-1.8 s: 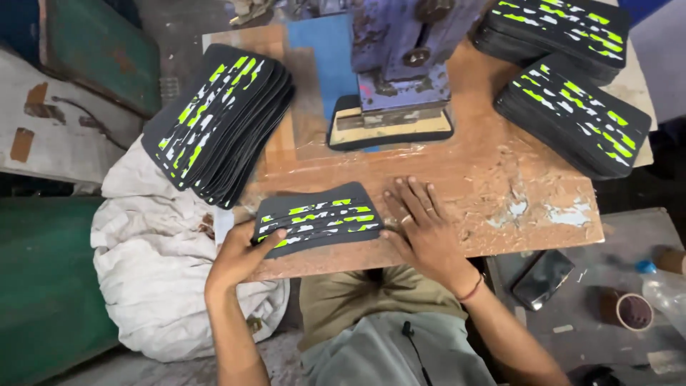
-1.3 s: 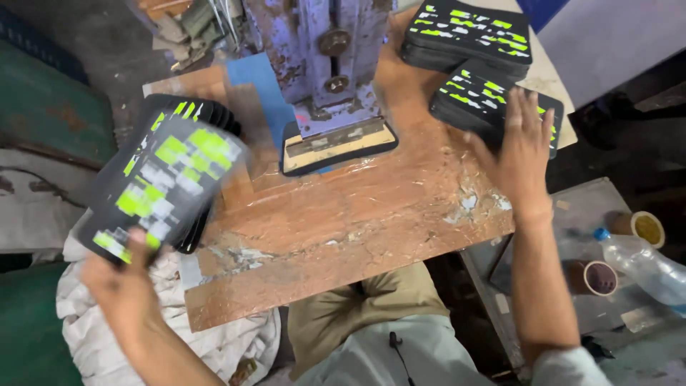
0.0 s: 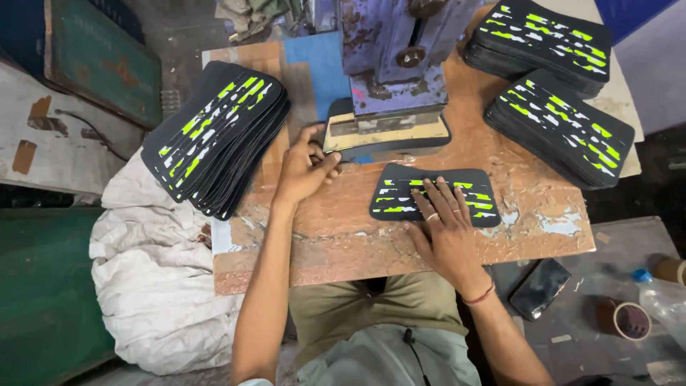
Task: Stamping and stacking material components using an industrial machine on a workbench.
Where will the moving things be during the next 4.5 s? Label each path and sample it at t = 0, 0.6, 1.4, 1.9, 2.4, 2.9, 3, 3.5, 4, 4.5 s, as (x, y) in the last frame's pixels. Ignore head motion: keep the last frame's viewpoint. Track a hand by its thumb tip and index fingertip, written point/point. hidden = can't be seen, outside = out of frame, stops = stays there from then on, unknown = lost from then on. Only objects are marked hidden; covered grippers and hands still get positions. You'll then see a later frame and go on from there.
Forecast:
black panel with neon-white print: (386, 133) (318, 232) (316, 236) (194, 126) (210, 125) stops
black panel with neon-white print: (434, 197) (378, 132) (380, 142) (380, 142) (380, 142) (387, 136) (387, 141) (312, 241) (309, 234) (285, 210)
black panel with neon-white print: (565, 123) (565, 123) (565, 123) (508, 145) (431, 200) (428, 201) (429, 198) (390, 139) (381, 134) (381, 134)
left hand: (339, 157)/(327, 126) (279, 243)/(281, 240) (277, 246)/(279, 243) (170, 160)/(143, 141) (318, 206)/(306, 185) (339, 158)/(329, 132) (340, 161)/(336, 139) (274, 250)/(273, 251) (274, 245)/(273, 244) (240, 225)/(236, 221)
right hand: (404, 228)/(414, 194) (346, 188)/(356, 143) (381, 247)/(383, 210) (497, 160)/(502, 129) (401, 225)/(410, 194) (401, 227)/(410, 197) (399, 234)/(407, 200) (354, 193)/(365, 147) (359, 224)/(361, 183) (382, 238)/(384, 203)

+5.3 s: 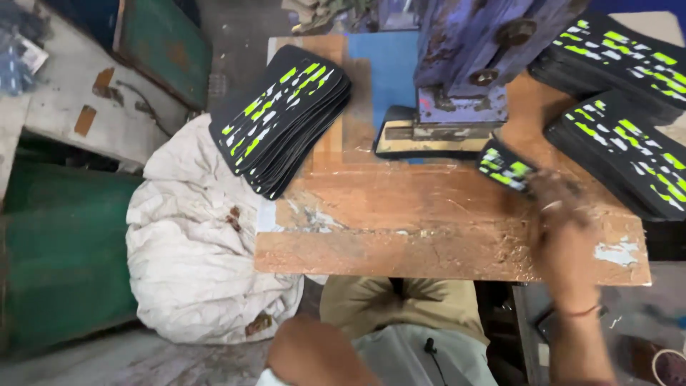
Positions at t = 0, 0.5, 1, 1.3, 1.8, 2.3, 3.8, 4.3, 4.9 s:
black panel with neon-white print: (434, 139) (434, 139) (419, 170) (337, 238) (344, 228) (269, 94) (278, 114) stops
black panel with neon-white print: (520, 174) (478, 217) (481, 222) (457, 150) (435, 141) (435, 141) (441, 140) (342, 226) (349, 223)
black panel with neon-white print: (627, 148) (627, 148) (627, 148) (627, 148) (627, 148) (627, 148) (471, 214) (495, 175) (434, 147)
left hand: (455, 316)/(454, 257) (379, 171)/(356, 137) (367, 195)/(366, 164) (301, 244)/(302, 242) (311, 232)/(311, 229) (239, 112)/(205, 74) (388, 158)/(379, 149) (303, 252)/(307, 234) (314, 234)/(315, 231)
right hand: (529, 208)/(526, 180) (452, 237)/(468, 214) (425, 271)/(448, 227) (406, 199)/(426, 157) (400, 218)/(408, 178) (424, 254)/(433, 217) (445, 238)/(455, 217) (430, 226)/(457, 182) (397, 217)/(406, 177)

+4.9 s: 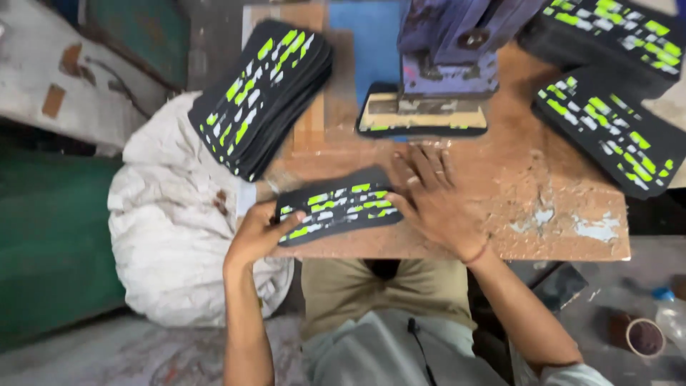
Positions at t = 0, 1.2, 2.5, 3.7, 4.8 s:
black panel with neon-white print: (338, 206) (254, 96) (254, 96) (254, 96) hidden
black panel with neon-white print: (421, 118) (421, 118) (325, 215) (307, 207) (256, 88)
black panel with neon-white print: (611, 129) (584, 117) (467, 143) (424, 122) (424, 122)
black panel with neon-white print: hidden (654, 127) (654, 127) (654, 127) (483, 187)
left hand: (302, 219)/(303, 216) (319, 185)/(312, 168) (285, 233)/(287, 226) (262, 216)/(256, 214) (360, 148)/(339, 115)
right hand: (388, 198)/(396, 156) (574, 158)/(612, 123) (411, 196)/(437, 149) (463, 212)/(479, 177) (436, 207)/(451, 180)

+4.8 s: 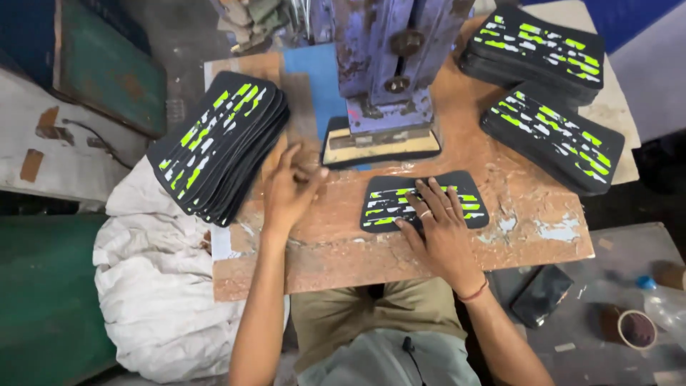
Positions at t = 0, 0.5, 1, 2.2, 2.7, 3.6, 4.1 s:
black panel with neon-white print: (381, 146) (316, 215) (307, 239) (206, 138) stops
black panel with neon-white print: (423, 202) (432, 207) (367, 143) (378, 148) (378, 148) (295, 242) (296, 248)
black panel with neon-white print: (555, 133) (555, 133) (555, 133) (493, 160) (421, 205) (435, 190) (367, 150)
left hand: (323, 177)/(299, 148) (277, 239)/(277, 213) (271, 249)/(272, 248) (177, 177)/(120, 147) (318, 216)/(300, 191) (254, 272)/(256, 248) (268, 254)/(270, 251)
right hand: (400, 224)/(411, 196) (388, 267)/(400, 219) (328, 203)/(334, 160) (485, 181)/(487, 148) (400, 229)/(410, 199) (391, 253)/(411, 203) (326, 207)/(330, 166)

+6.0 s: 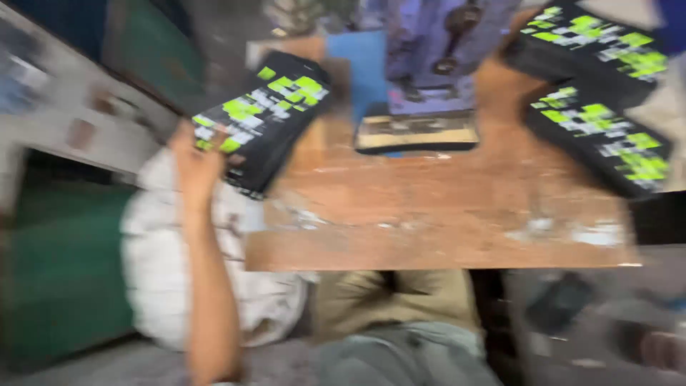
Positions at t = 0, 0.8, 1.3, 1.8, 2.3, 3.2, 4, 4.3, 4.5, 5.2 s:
black panel with neon-white print: (259, 105) (256, 121) (256, 121) (256, 121) (256, 121) (256, 121) hidden hidden hidden hidden
black panel with neon-white print: (416, 135) (416, 135) (416, 135) (413, 145) (404, 169) (332, 219) (247, 115) (252, 122) stops
black panel with neon-white print: (602, 134) (602, 134) (602, 134) (586, 143) (471, 218) (406, 144) (404, 145) (404, 145) (404, 145) (418, 143)
black panel with neon-white print: hidden hidden hidden hidden (593, 152) (593, 152) (593, 152) (520, 167) (449, 218) (450, 216)
left hand: (223, 119)/(221, 104) (266, 127)/(205, 56) (317, 158)/(287, 123) (358, 163)/(346, 132) (356, 189)/(354, 170) (299, 235)/(300, 234) (223, 146)/(211, 127) (201, 166)/(145, 141) (311, 216)/(301, 191) (367, 164)/(352, 140)

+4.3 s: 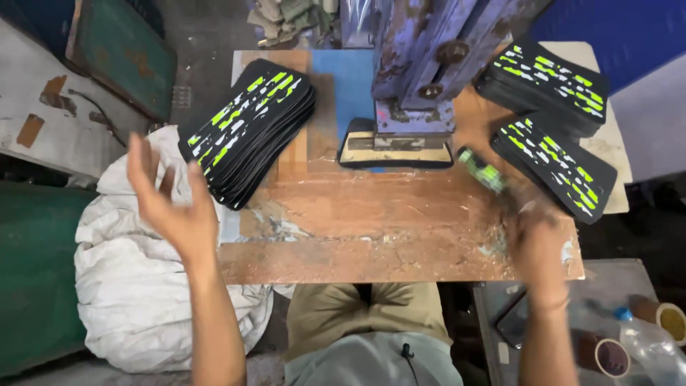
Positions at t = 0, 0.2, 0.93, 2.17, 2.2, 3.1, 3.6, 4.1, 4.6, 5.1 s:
black panel with neon-white print: (396, 149) (396, 149) (403, 156) (317, 239) (317, 237) (240, 117) stops
black panel with neon-white print: (495, 182) (432, 227) (431, 226) (397, 156) (397, 156) (397, 156) (397, 156) (401, 166) (317, 231) (315, 229)
black panel with neon-white print: (557, 164) (557, 164) (557, 164) (557, 164) (557, 164) (470, 198) (443, 217) (439, 225) (400, 152) (395, 151)
left hand: (192, 166)/(135, 136) (299, 223)/(290, 197) (353, 175)/(339, 150) (286, 243)/(285, 243) (286, 243)/(285, 242) (209, 162)/(168, 138) (330, 197)/(314, 171) (355, 176)/(353, 153) (283, 242)/(284, 241) (285, 241)/(285, 239)
right hand: (510, 212)/(511, 184) (425, 256)/(439, 222) (409, 250)/(418, 228) (377, 245)/(383, 207) (379, 250)/(386, 212) (471, 231)/(476, 198) (414, 236)/(426, 214) (404, 258)/(415, 226) (360, 200)/(372, 162) (376, 246)/(383, 205)

